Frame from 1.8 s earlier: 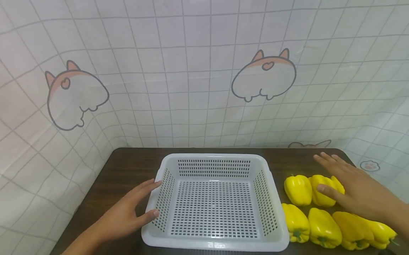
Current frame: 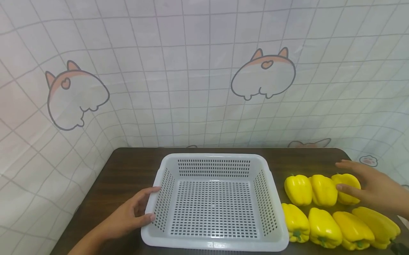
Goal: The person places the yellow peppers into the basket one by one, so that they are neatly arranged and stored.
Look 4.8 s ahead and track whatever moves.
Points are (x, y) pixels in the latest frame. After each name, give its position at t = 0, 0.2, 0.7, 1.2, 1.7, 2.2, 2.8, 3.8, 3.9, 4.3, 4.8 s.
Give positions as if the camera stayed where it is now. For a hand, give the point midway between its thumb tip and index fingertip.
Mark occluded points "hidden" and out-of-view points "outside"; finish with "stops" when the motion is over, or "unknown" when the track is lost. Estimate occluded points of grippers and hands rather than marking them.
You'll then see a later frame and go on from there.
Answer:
yellow bell pepper: (347, 188) (347, 188) (347, 188) (347, 189) (347, 188) (347, 186) (346, 185) (353, 177) (354, 176) (349, 172) (345, 171)
right hand: (329, 173) (332, 173) (339, 176) (339, 182) (339, 183) (338, 182) (338, 182) (349, 172) (350, 170) (345, 166) (343, 166)

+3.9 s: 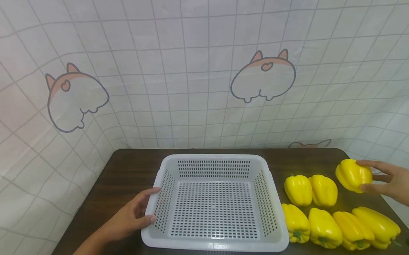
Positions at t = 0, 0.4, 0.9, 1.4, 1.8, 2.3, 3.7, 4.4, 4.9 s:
yellow bell pepper: (353, 176) (348, 172) (344, 171) (338, 169) (333, 169) (326, 168) (303, 166) (291, 169) (285, 169)
right hand: (349, 170) (344, 167) (342, 166) (336, 165) (331, 165) (324, 165) (303, 163) (292, 166) (286, 166)

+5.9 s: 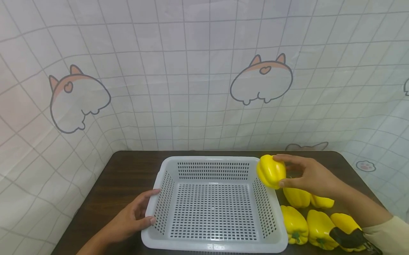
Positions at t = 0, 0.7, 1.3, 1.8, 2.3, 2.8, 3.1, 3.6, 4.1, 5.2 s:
yellow bell pepper: (271, 171) (263, 171) (256, 172) (251, 174) (246, 174) (242, 173) (238, 172) (233, 171) (227, 169) (213, 171)
right hand: (273, 168) (265, 168) (258, 169) (253, 172) (248, 171) (243, 170) (240, 170) (234, 168) (228, 167) (213, 168)

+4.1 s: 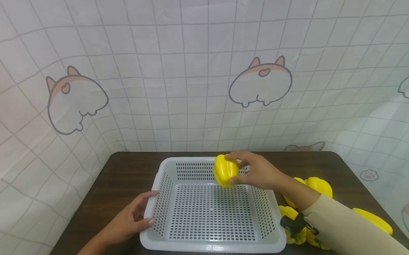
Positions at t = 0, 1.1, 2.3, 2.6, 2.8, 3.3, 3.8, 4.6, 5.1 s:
yellow bell pepper: (226, 171) (211, 172) (199, 179) (198, 179) (197, 179) (191, 182) (188, 182) (185, 185) (184, 186)
right hand: (227, 168) (212, 170) (199, 178) (197, 177) (196, 177) (190, 181) (187, 181) (184, 183) (183, 184)

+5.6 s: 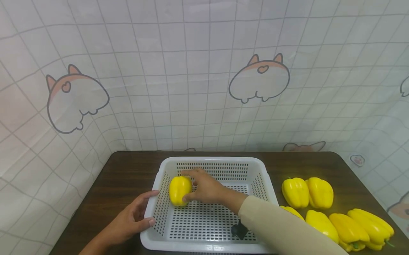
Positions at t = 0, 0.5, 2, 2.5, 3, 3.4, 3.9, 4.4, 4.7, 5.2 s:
left hand: (158, 201) (158, 201) (161, 194) stops
right hand: (182, 183) (187, 179) (219, 159) (233, 156) (246, 155) (258, 155) (274, 155) (284, 157) (292, 158) (303, 160)

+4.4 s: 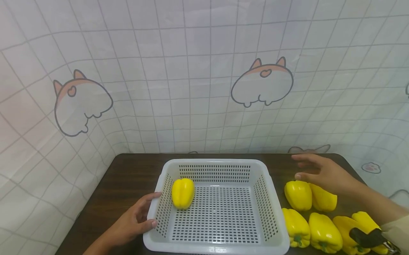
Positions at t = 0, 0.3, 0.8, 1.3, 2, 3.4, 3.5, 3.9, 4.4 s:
yellow bell pepper: (324, 198) (324, 198) (324, 198) (324, 198) (323, 195) (323, 186) (323, 183) (320, 176) (313, 169)
right hand: (290, 164) (299, 166) (311, 168) (314, 177) (313, 185) (315, 181) (315, 179) (315, 171) (311, 164)

